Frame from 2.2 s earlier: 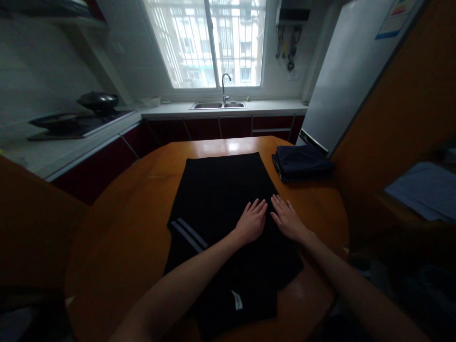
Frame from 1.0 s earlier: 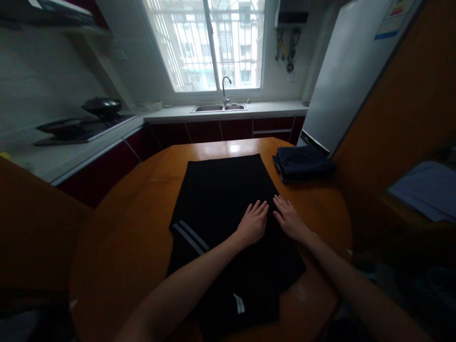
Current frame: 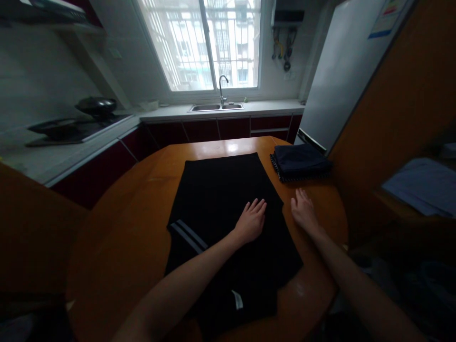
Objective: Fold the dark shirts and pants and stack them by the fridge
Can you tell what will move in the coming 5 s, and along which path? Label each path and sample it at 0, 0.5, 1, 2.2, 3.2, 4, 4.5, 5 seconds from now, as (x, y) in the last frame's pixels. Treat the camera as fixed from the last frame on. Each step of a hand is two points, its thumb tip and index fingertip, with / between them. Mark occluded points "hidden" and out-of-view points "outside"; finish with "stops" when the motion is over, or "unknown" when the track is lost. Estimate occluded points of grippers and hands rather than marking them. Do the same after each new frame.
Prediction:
left hand: (264, 216)/(268, 205) (264, 216)/(268, 204) (264, 216)/(268, 204) (264, 215)/(268, 204) (181, 218)/(188, 208) (200, 227)/(190, 214) (199, 228)/(193, 213) (202, 232)/(200, 217)
right hand: (292, 198)/(294, 189) (269, 216)/(266, 200) (273, 237)/(266, 214) (293, 224)/(286, 211) (295, 222)/(287, 211) (263, 214)/(266, 200) (264, 214)/(266, 199) (255, 235)/(250, 217)

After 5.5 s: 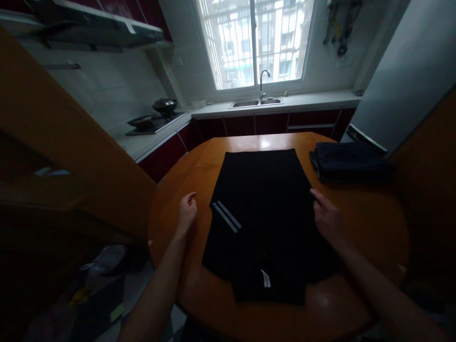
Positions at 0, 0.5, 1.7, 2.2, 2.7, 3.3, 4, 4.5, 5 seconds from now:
left hand: (193, 199)/(196, 193) (203, 199)/(206, 196) (231, 215)/(236, 214) (227, 211)/(232, 211) (225, 208)/(229, 207) (219, 205)/(224, 205) (221, 206)/(224, 204) (221, 206)/(224, 204) (195, 201)/(200, 196)
right hand: (314, 203)/(308, 190) (345, 199)/(341, 191) (292, 216)/(286, 208) (292, 233)/(296, 235) (333, 253)/(331, 254) (334, 266)/(337, 269) (346, 251)/(334, 243) (316, 274)/(312, 245) (336, 263)/(328, 243)

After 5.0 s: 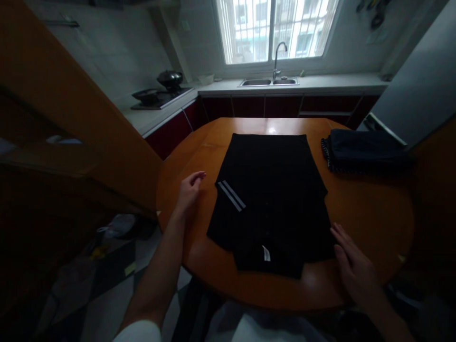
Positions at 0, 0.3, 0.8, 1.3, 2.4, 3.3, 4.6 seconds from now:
left hand: (202, 178)/(207, 174) (231, 206)/(235, 193) (233, 194)/(232, 181) (238, 192)/(236, 179) (251, 274)/(265, 237) (249, 285)/(267, 252) (244, 216)/(248, 210)
right hand: (336, 247)/(330, 229) (318, 238)/(311, 220) (309, 241)/(301, 224) (309, 225)/(301, 213) (294, 288)/(276, 242) (298, 288)/(278, 245) (293, 221)/(291, 213)

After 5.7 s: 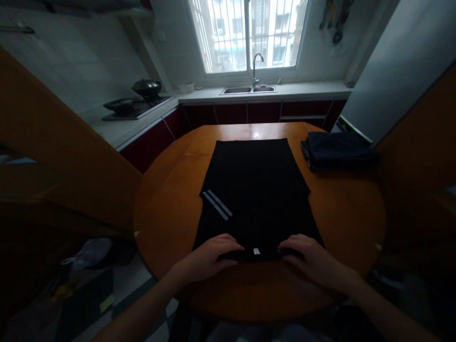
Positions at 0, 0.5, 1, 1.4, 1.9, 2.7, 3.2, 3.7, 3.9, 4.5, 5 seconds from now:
left hand: (236, 262)/(246, 251) (238, 227)/(240, 223) (262, 258)/(265, 229) (248, 256)/(249, 227) (230, 262)/(227, 233) (233, 222)/(234, 219) (232, 224)/(232, 226) (262, 266)/(262, 231) (261, 266)/(259, 229) (238, 262)/(236, 232) (203, 260)/(215, 249)
right hand: (286, 256)/(278, 251) (280, 229)/(277, 225) (264, 251)/(254, 229) (272, 256)/(265, 230) (287, 250)/(288, 223) (299, 241)/(299, 243) (292, 233)/(296, 241) (266, 251)/(262, 227) (266, 254)/(263, 228) (285, 249)/(291, 223) (319, 255)/(310, 235)

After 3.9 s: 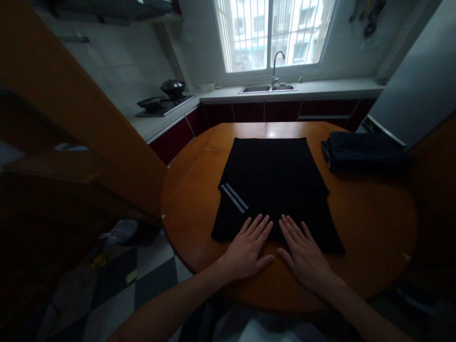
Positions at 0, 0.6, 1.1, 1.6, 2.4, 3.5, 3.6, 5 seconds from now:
black shirt with grey stripes: (272, 190) (272, 190) (272, 190) (272, 190) (272, 189) (273, 201) (273, 200) (269, 180)
left hand: (274, 258)/(274, 223) (252, 252)/(251, 223) (220, 245)/(231, 236) (217, 239)/(231, 236) (220, 235)/(233, 231) (217, 238)/(224, 242) (220, 226)/(224, 231) (236, 171)/(235, 173)
right hand: (280, 248)/(278, 222) (299, 246)/(307, 220) (335, 255)/(327, 234) (323, 250)/(309, 237) (325, 245)/(311, 238) (339, 252)/(327, 253) (333, 240)/(323, 240) (301, 173)/(300, 176)

